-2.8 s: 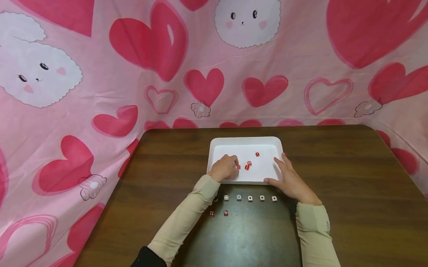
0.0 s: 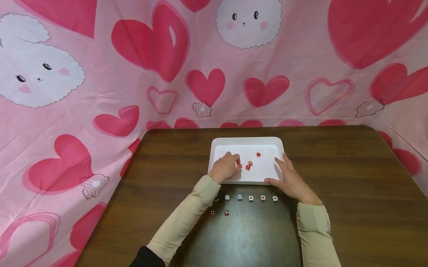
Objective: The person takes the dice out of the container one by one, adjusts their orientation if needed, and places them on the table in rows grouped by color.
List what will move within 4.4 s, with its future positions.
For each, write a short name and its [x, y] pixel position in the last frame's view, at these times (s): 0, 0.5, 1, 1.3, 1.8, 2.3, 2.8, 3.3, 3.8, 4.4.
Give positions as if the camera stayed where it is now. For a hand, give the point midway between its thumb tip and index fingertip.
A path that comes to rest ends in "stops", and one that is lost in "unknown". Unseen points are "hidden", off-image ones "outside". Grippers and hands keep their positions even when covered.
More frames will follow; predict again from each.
red die: [240, 165] [241, 165] [241, 168] [240, 171] [240, 180] [240, 188] [239, 198] [239, 205] [239, 208] [239, 210]
left hand: [239, 169] [239, 168] [239, 171] [238, 174] [238, 182] [239, 190] [238, 202] [238, 208] [238, 211] [237, 212]

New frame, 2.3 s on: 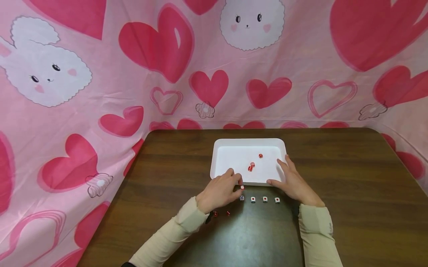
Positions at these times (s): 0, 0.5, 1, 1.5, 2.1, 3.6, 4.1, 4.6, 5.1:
red die: [242, 188] [241, 198] [242, 204] [242, 208] [242, 210] stops
left hand: [241, 190] [240, 202] [240, 209] [240, 211] [239, 213] [239, 214] [231, 193] [235, 168] [252, 161]

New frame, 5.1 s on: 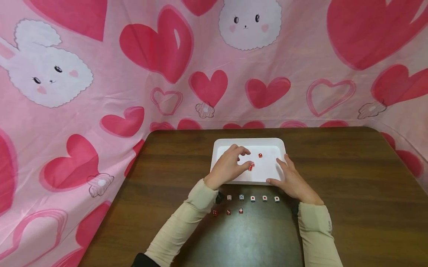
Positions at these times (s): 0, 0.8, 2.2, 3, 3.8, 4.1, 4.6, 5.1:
left hand: [251, 159] [249, 166] [250, 174] [250, 175] [250, 174] [249, 172] [250, 170] [251, 169]

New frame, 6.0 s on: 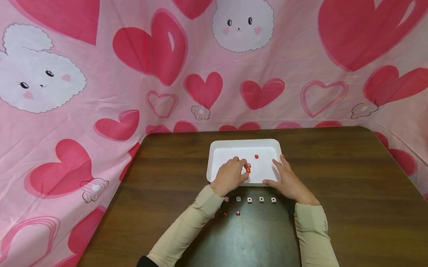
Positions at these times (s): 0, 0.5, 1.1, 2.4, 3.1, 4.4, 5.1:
red die: [248, 171] [250, 175] [250, 182] [253, 200] [251, 207] [251, 212] [250, 213]
left hand: [247, 172] [249, 177] [250, 185] [252, 203] [251, 210] [249, 215] [249, 216]

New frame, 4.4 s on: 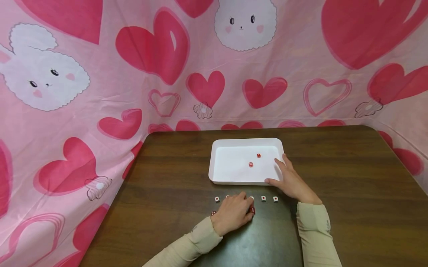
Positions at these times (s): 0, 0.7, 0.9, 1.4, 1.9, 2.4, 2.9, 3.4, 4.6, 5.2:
left hand: [251, 214] [251, 214] [251, 215] [251, 215] [250, 214] [237, 195] [227, 165] [246, 148] [252, 163] [250, 169]

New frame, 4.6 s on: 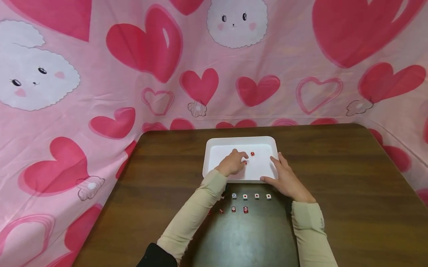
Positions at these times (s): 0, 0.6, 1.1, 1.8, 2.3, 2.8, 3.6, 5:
left hand: [246, 162] [243, 167] [242, 172] [242, 172] [242, 172] [242, 173] [244, 168] [251, 170]

